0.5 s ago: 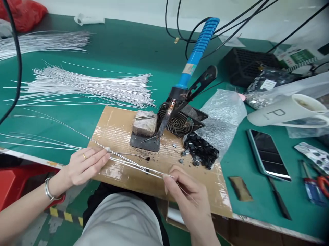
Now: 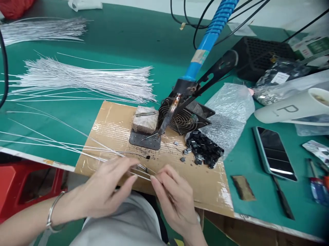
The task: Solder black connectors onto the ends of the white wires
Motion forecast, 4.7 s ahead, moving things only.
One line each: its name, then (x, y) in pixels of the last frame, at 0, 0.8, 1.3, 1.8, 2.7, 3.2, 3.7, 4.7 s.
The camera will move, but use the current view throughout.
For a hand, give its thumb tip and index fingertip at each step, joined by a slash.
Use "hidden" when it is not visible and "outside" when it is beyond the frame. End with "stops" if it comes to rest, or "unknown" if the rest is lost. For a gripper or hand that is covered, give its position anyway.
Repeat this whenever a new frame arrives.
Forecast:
pair of white wires: (77, 152) (91, 145) (92, 144) (96, 143) (114, 142) (113, 143) (116, 142) (118, 140)
thin solder wire: (172, 195) (172, 177) (164, 181) (171, 176) (181, 169) (198, 150) (189, 150) (190, 149)
left hand: (129, 174)/(140, 164) (150, 159)/(149, 166) (149, 157)/(148, 163) (147, 154)/(145, 159) (148, 150)/(144, 154) (140, 150)/(138, 154) stops
right hand: (156, 177)/(158, 194) (186, 181)/(156, 179) (177, 183)/(144, 185) (199, 164)/(168, 173) (167, 156)/(169, 165) (173, 134)/(176, 142) (168, 133)/(172, 141) (171, 134)/(173, 142)

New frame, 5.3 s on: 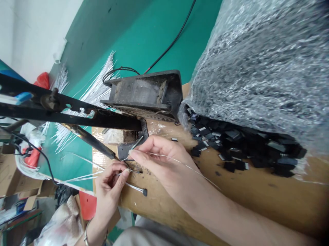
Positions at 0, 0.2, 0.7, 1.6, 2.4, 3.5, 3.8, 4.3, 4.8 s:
pair of white wires: (88, 176) (88, 177) (88, 176) (88, 177) (88, 177) (87, 177) (84, 178) (73, 183) (71, 182)
thin solder wire: (174, 159) (173, 160) (173, 159) (173, 161) (171, 161) (171, 161) (186, 159) (202, 188) (219, 200)
left hand: (128, 169)/(127, 171) (129, 169)/(127, 172) (128, 169)/(128, 172) (129, 169)/(128, 172) (129, 169)/(128, 172) (128, 168)/(129, 173) (129, 169)/(129, 174) (123, 171)/(126, 177) (126, 173)/(130, 177)
right hand: (129, 150)/(137, 160) (127, 152)/(137, 160) (127, 150)/(137, 160) (126, 151)/(136, 160) (127, 152)/(136, 161) (124, 152)/(136, 162) (134, 146)/(145, 158) unknown

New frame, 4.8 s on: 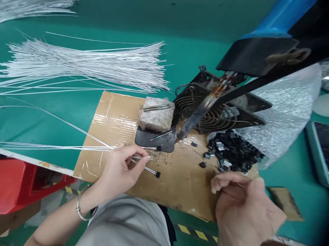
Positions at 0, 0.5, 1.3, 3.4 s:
pair of white wires: (72, 148) (80, 148) (100, 137) (89, 139)
thin solder wire: (242, 186) (247, 195) (252, 196) hidden
left hand: (147, 156)/(149, 162) (148, 162)/(150, 167) (158, 169)/(158, 174) (221, 243)/(218, 215)
right hand: (250, 175)/(225, 182) (241, 177)/(223, 178) (243, 181)/(224, 182) unknown

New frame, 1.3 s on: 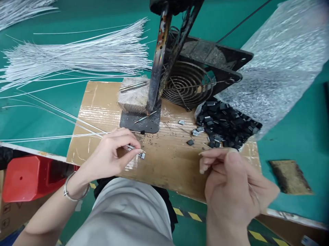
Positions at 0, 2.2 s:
pair of white wires: (75, 120) (62, 121)
left hand: (140, 149)/(140, 153) (191, 208)/(189, 183)

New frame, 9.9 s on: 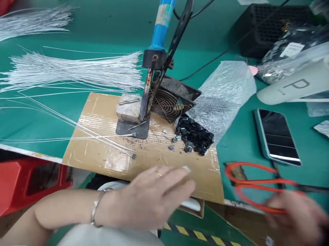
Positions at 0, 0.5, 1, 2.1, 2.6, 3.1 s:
pair of white wires: (75, 124) (70, 121) (68, 117) (46, 128) (63, 123) (73, 129)
thin solder wire: hidden hidden (188, 173) (150, 168) (146, 168) (144, 164)
left hand: (169, 193)/(190, 185) (123, 145)/(124, 148) (123, 150)/(123, 157) (126, 160)/(127, 166) (127, 148)/(128, 153) (129, 148)/(131, 154)

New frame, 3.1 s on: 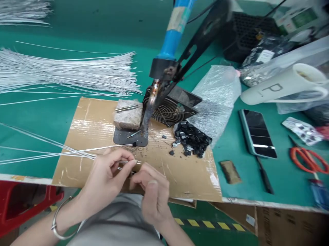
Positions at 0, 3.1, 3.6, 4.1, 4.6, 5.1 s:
pair of white wires: (67, 154) hidden (57, 153) (59, 152) stops
thin solder wire: (152, 179) (225, 180) (159, 179) (156, 176) (156, 175) (160, 174)
right hand: (148, 180)/(130, 194) (226, 175)/(202, 175) (141, 163)/(134, 161) (138, 163)/(133, 160) (138, 163)/(133, 163) (139, 164)/(135, 168)

